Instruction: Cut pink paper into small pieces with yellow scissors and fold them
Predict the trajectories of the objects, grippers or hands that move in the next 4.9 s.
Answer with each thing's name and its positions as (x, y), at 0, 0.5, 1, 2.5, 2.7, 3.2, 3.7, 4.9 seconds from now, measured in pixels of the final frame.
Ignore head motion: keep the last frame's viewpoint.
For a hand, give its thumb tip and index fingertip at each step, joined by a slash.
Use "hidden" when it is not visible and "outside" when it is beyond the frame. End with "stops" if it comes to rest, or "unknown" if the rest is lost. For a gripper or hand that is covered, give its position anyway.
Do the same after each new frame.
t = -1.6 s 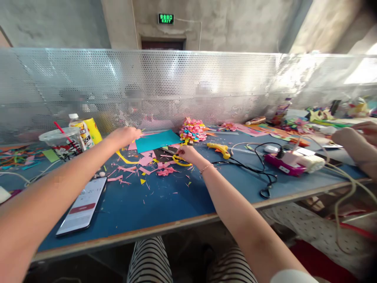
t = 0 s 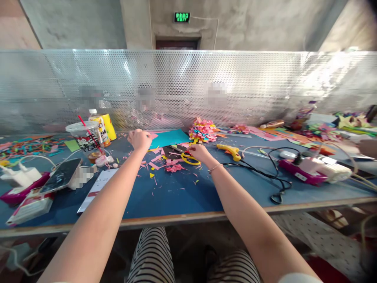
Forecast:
small pink paper square: (151, 137) (171, 147) (177, 147) (172, 151) (171, 152) (174, 150) (171, 152) (171, 152)
left hand: (150, 137)/(151, 136) (171, 147)/(168, 147) (172, 147)/(171, 148) (169, 145)/(169, 146) (169, 145)/(168, 146) (172, 146)/(171, 146) (168, 144)/(168, 146) (173, 144)/(171, 145)
right hand: (191, 150)/(187, 152) (179, 149)/(176, 148) (180, 150)/(182, 147) (178, 150)/(170, 145) (176, 152)/(168, 148) (179, 148)/(177, 150) (177, 153)/(167, 149) (170, 153)/(174, 152)

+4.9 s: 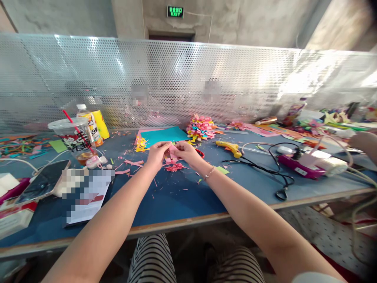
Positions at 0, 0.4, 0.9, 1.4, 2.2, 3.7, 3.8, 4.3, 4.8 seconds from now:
small pink paper square: (173, 150) (173, 150) (173, 150) (172, 150) (175, 148) (180, 153) stops
left hand: (173, 142)/(171, 143) (174, 144)/(171, 144) (174, 143)/(171, 143) (173, 143)/(170, 143) (176, 146)/(172, 145) (179, 149)/(177, 152) (179, 149)/(177, 153) (179, 150)/(177, 153) (177, 146)/(175, 146)
right hand: (170, 151)/(174, 151) (171, 152)/(174, 152) (170, 153)/(174, 153) (170, 154)/(174, 152) (174, 144)/(175, 149) (178, 144)/(179, 145) (178, 144)/(179, 145) (178, 143)/(178, 145) (177, 147)/(178, 148)

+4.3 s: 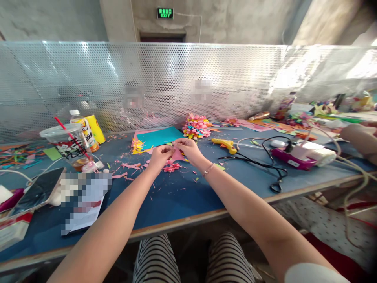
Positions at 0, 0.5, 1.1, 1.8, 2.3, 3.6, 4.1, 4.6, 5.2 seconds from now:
yellow-handled scissors: (184, 159) (184, 159) (184, 159) (184, 159) (184, 159) (183, 153) (185, 141) (182, 144) (178, 143)
small pink paper square: (176, 153) (175, 153) (165, 147) (168, 144) (166, 146) (165, 149) (165, 140) (168, 139) (167, 145)
left hand: (175, 150)/(173, 153) (172, 146)/(171, 146) (160, 139)/(159, 141) (166, 143)/(165, 144) (165, 141)/(164, 145) (164, 144)/(165, 144) (163, 144)/(167, 142) (166, 148)/(170, 143) (163, 143)/(162, 142)
right hand: (174, 143)/(174, 145) (172, 147)/(174, 148) (171, 148)/(174, 150) (172, 146)/(172, 142) (177, 153)/(180, 154) (186, 158)/(190, 149) (183, 143)/(189, 139) (177, 143)/(181, 137) (176, 143)/(177, 142)

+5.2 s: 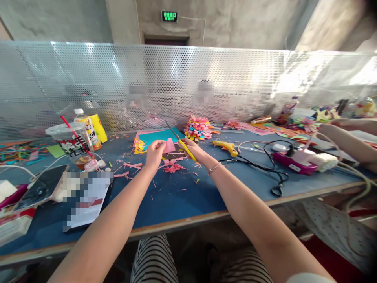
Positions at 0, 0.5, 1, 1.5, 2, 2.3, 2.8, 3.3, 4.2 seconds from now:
yellow-handled scissors: (181, 144) (184, 142) (185, 140) (182, 143) (195, 137) (193, 138) (187, 139) (178, 149) (177, 150)
small pink paper square: (169, 145) (173, 148) (176, 151) (174, 155) (182, 146) (179, 148) (172, 148) (158, 137) (161, 137)
left hand: (165, 144)/(165, 142) (169, 144)/(170, 144) (175, 150)/(174, 152) (175, 149)/(175, 152) (172, 148)/(172, 151) (171, 147)/(171, 148) (173, 149)/(172, 150) (161, 139)/(160, 142) (165, 140)/(164, 143)
right hand: (178, 144)/(179, 143) (175, 144)/(180, 140) (178, 146)/(181, 140) (175, 150)/(177, 143) (186, 139)/(189, 134) (184, 142)/(187, 137) (179, 143)/(183, 139) (173, 152)/(176, 152) (172, 151)/(178, 155)

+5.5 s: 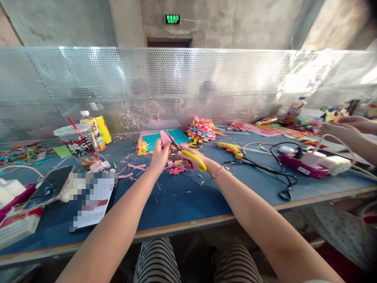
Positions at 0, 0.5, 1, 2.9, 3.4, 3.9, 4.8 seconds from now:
small pink paper square: (165, 138) (164, 139) (164, 140) (166, 142) (168, 144) (169, 145) (172, 148)

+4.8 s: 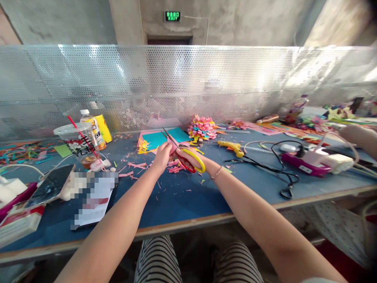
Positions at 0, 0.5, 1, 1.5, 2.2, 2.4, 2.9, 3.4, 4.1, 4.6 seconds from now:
yellow-handled scissors: (180, 149) (180, 149) (184, 149) (186, 159) stops
small pink paper square: (173, 146) (172, 145) (171, 147) (173, 149) (174, 146) (175, 142) (178, 144) (179, 146) stops
left hand: (173, 143)/(172, 148) (173, 143)/(172, 149) (171, 143)/(171, 148) (173, 148)/(171, 153) (170, 145)/(175, 143) (174, 147)/(176, 143) (177, 149)/(173, 145) (180, 152)/(178, 145) (183, 149)/(180, 146) (185, 152)/(184, 150)
right hand: (175, 149)/(182, 160) (174, 151)/(180, 158) (181, 152)/(185, 150) (186, 157)/(186, 155) (183, 145)/(182, 149) (181, 143)/(181, 146) (182, 143)/(183, 145) (178, 147)/(180, 149) (181, 149)/(183, 149) (182, 150)/(183, 149)

